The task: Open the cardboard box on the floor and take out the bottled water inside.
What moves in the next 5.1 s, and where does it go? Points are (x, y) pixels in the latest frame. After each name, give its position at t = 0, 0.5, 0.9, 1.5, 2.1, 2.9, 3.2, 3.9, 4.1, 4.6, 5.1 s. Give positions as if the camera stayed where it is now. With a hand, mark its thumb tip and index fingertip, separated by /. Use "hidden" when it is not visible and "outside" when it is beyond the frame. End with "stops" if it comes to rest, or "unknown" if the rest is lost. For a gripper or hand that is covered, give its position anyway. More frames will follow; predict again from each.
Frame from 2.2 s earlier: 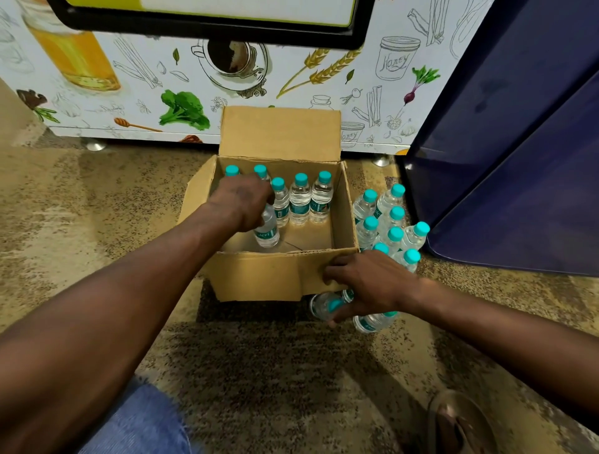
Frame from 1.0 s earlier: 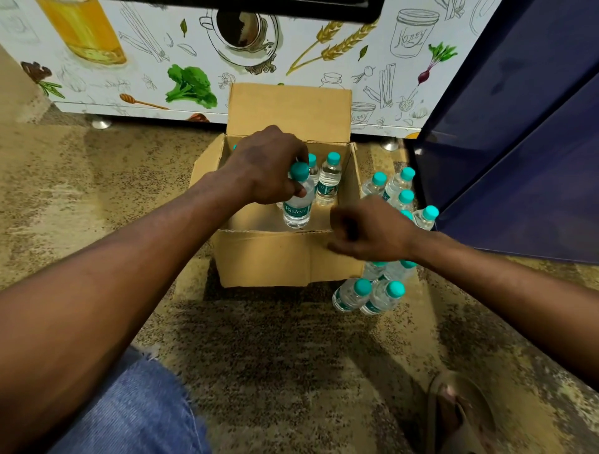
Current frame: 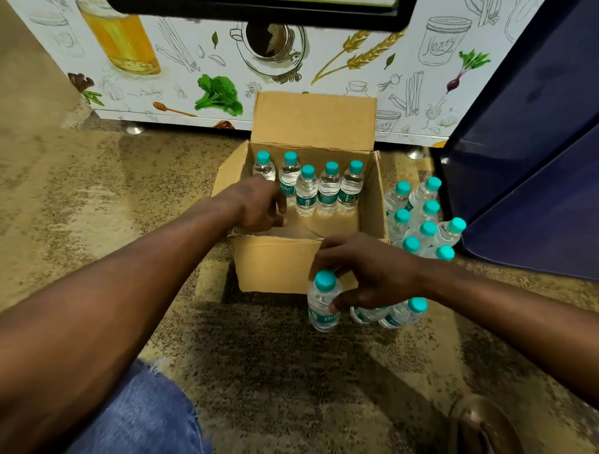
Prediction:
small water bottle with teal cap: (306, 190) (306, 190) (306, 190) (306, 190) (300, 194) (301, 281) (299, 303) stops
small water bottle with teal cap: (328, 187) (328, 187) (328, 187) (328, 187) (328, 187) (328, 187) (328, 187) (328, 187) (328, 187) (323, 198) (315, 197)
left hand: (286, 222)/(284, 210) (288, 233)/(287, 219) (289, 232)/(289, 218) (283, 220)/(285, 192) (275, 220)/(274, 183) (284, 280)/(298, 243) (273, 276)/(291, 251) (280, 239)/(283, 229) (277, 241)/(279, 225) (274, 243)/(280, 230) (267, 224)/(282, 222)
right hand: (331, 309)/(312, 276) (341, 307)/(328, 283) (339, 314)/(328, 287) (307, 188)/(303, 157) (294, 169)/(306, 158) (285, 269)/(295, 253) (284, 297)/(295, 276) (290, 226)/(305, 223) (319, 177)/(320, 151) (333, 190)/(326, 176) (313, 173)/(324, 161)

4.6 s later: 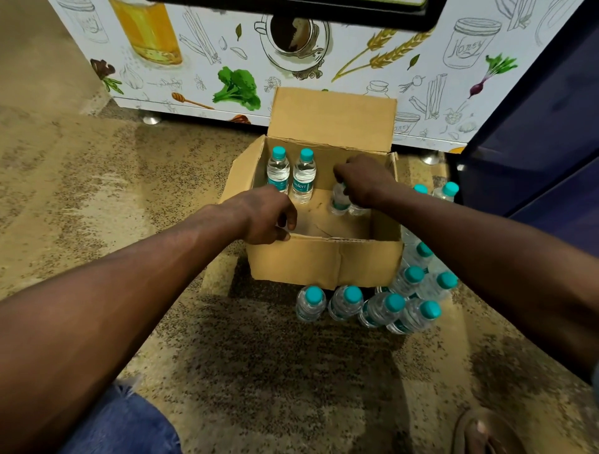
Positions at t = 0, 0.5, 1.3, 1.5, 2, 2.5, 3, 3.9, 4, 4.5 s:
small water bottle with teal cap: (341, 195) (338, 190) (330, 212) (332, 221) (342, 282) (324, 338) (327, 330) stops
small water bottle with teal cap: (358, 208) (358, 208) (358, 208) (358, 208) (358, 208) (358, 208) (358, 208) (368, 194) (367, 196) (392, 194)
left hand: (288, 237)/(294, 225) (281, 218)/(296, 217) (325, 245)/(340, 196) (324, 255)/(339, 208) (305, 257)/(324, 230) (301, 259)/(316, 233) (296, 244)/(312, 232) (298, 235)/(307, 222) (298, 230)/(308, 215) (383, 234)/(389, 178)
right hand: (349, 188)/(343, 174) (333, 168)/(345, 157) (313, 184)/(323, 162) (334, 202)/(315, 174) (338, 280)/(326, 249) (330, 345)/(316, 318) (326, 342)/(317, 307) (379, 190)/(365, 172) (383, 188)/(366, 170) (410, 188)/(397, 164)

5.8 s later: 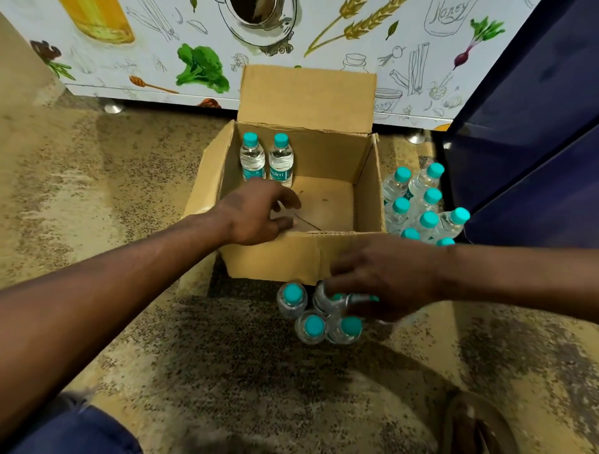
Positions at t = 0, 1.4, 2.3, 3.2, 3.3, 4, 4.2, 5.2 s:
small water bottle with teal cap: (252, 158) (325, 149) (412, 308) (373, 333) (373, 333) (383, 331) stops
small water bottle with teal cap: (281, 159) (281, 159) (281, 159) (281, 159) (281, 159) (279, 171) (285, 172) (508, 275)
left hand: (296, 223)/(301, 203) (328, 136)/(317, 104) (345, 196)/(334, 195) (293, 182)/(290, 159) (287, 173)/(283, 139) (266, 170)/(267, 148) (293, 160)/(283, 143) (479, 248)/(481, 219)
right hand: (344, 310)/(323, 291) (339, 183)/(343, 123) (434, 332)/(385, 280) (389, 337)/(375, 327) (391, 338)/(374, 325) (391, 230)/(395, 221) (412, 187)/(414, 179) (530, 283)/(498, 237)

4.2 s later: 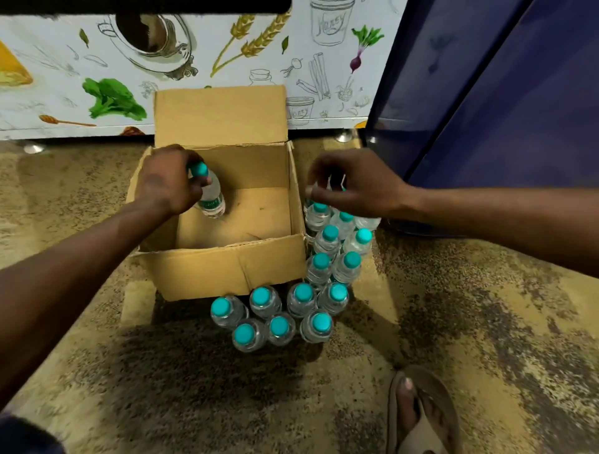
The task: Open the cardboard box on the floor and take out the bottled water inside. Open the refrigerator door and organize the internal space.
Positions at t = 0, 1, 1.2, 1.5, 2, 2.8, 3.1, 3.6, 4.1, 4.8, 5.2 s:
small water bottle with teal cap: (208, 190) (391, 255) (391, 281) (374, 293) (361, 299) (361, 306) stops
left hand: (210, 178)/(199, 163) (350, 241)/(353, 214) (339, 291)/(343, 275) (345, 302)/(357, 282) (338, 310)/(352, 289) (322, 255)/(324, 223) (305, 228)/(291, 183) unknown
right hand: (308, 191)/(311, 183) (391, 265)/(368, 227) (396, 301)/(375, 261) (382, 304)/(362, 274) (357, 304)/(361, 281) (344, 264)/(336, 209) (338, 214)/(356, 138) unknown

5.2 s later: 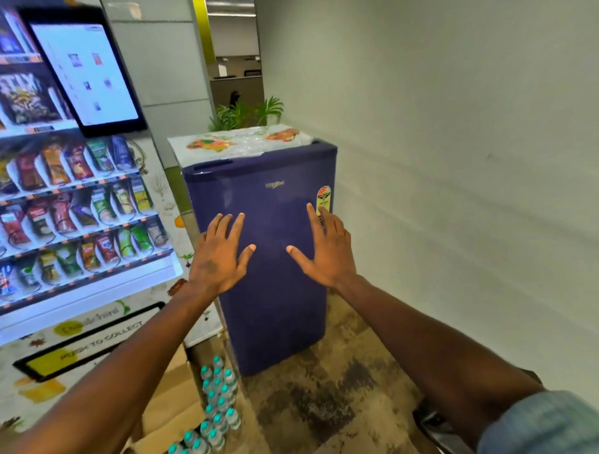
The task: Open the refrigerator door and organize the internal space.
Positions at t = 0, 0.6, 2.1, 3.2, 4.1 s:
purple refrigerator door: (273, 257) (273, 257) (276, 234) (281, 258) (336, 276)
left hand: (251, 245)/(237, 215) (220, 192)/(206, 165) (210, 177)/(209, 166) (261, 172)/(271, 162) (361, 178)/(378, 169)
right hand: (289, 245)/(312, 205) (251, 192)/(275, 154) (223, 168)/(230, 160) (219, 198)/(238, 187) (358, 210)/(363, 209)

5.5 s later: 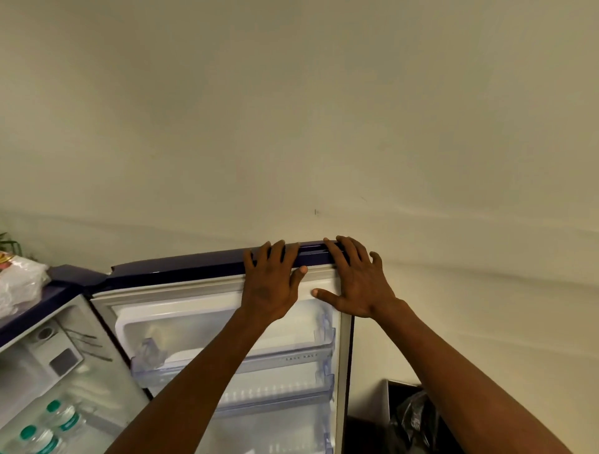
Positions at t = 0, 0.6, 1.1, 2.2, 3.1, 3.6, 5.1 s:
purple refrigerator door: (239, 360) (235, 343) (226, 345) (226, 336) (259, 345) stops
left hand: (299, 265)/(291, 249) (293, 242)/(284, 225) (289, 235)/(278, 222) (293, 233)/(280, 213) (234, 291)/(212, 265) (147, 372)/(112, 344) outside
right hand: (313, 288)/(328, 240) (304, 259)/(314, 219) (300, 250)/(307, 212) (303, 242)/(312, 203) (252, 290)/(253, 245) (171, 358)/(164, 303) outside

